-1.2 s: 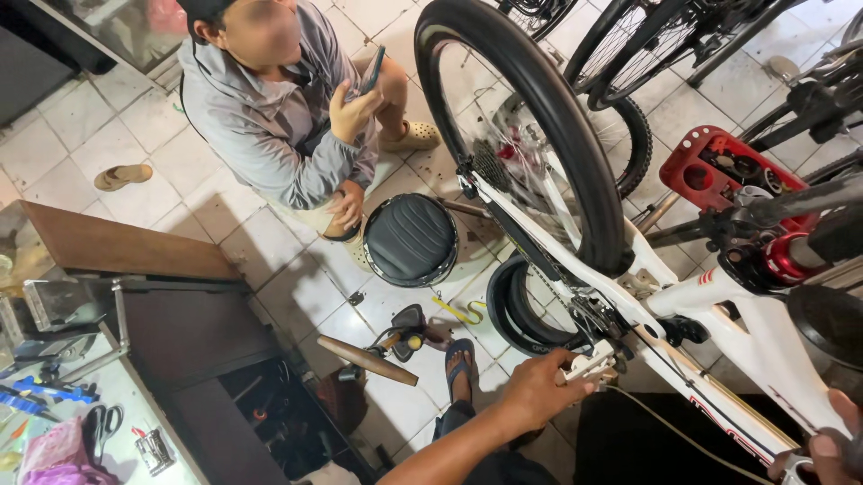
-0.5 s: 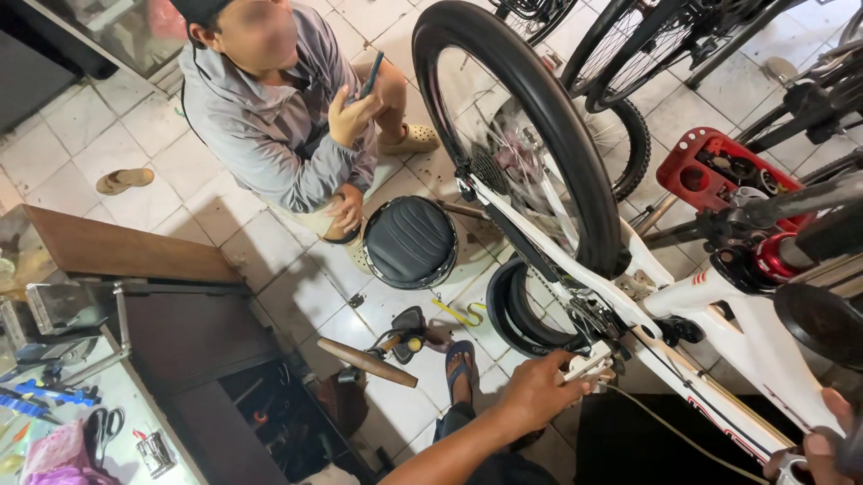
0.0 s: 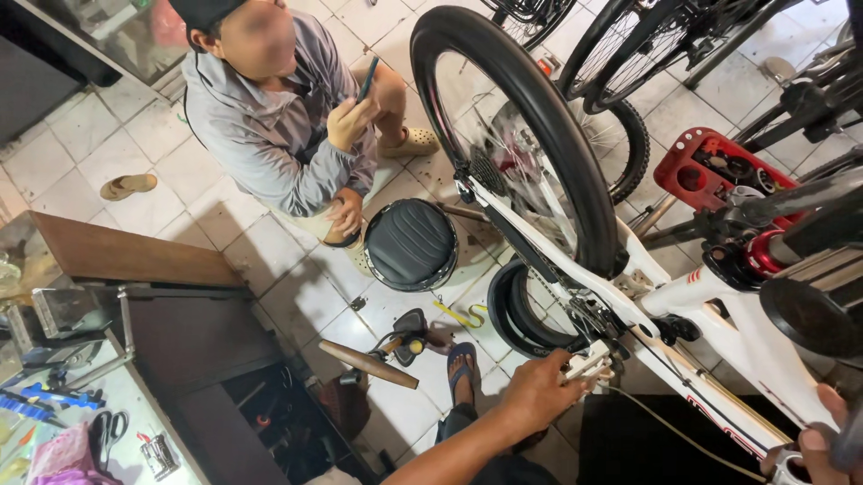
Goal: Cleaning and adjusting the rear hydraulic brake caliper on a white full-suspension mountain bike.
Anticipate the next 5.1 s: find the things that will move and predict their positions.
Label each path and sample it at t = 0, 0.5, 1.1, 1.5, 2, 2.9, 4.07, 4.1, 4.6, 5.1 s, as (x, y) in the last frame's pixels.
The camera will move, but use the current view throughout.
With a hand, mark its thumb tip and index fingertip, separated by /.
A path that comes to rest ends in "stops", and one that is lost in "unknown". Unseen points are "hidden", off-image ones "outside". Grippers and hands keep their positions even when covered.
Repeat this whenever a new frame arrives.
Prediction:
white bicycle pedal and crank: (588, 364) (590, 366) (594, 370) (600, 377) (602, 379) (594, 372) (595, 372) (599, 378) (598, 373) (593, 372)
left hand: (584, 383)/(570, 366) (583, 384)/(570, 366) (585, 387)/(570, 375) (593, 398)/(581, 376) (594, 398)/(582, 377) (584, 391)/(571, 377) (585, 393)/(575, 382) (588, 399)/(579, 386) (589, 393)/(576, 378) (589, 388)/(571, 381)
right hand: (807, 429)/(824, 388) (803, 424)/(819, 386) (807, 438)/(826, 391) (804, 438)/(824, 388) (804, 434)/(822, 387) (802, 436)/(823, 387) (811, 406)/(780, 440) (813, 394)/(759, 465) (805, 430)/(820, 389) (809, 421)/(815, 386)

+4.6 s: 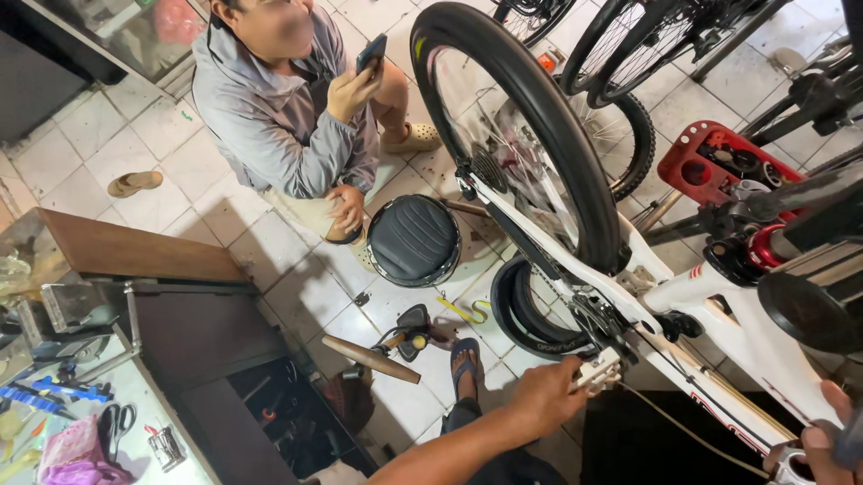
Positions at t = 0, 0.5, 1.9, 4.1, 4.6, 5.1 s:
white bicycle pedal and crank: (599, 370) (594, 369) (606, 384) stops
left hand: (590, 390)/(578, 375) (590, 385)/(572, 378) (598, 406)/(584, 389) (597, 404)/(585, 389) (600, 414)/(591, 395) (601, 411)/(591, 393)
right hand: (808, 427)/(824, 386) (814, 418)/(820, 383) (794, 407)/(791, 414) (790, 427)/(827, 391) unknown

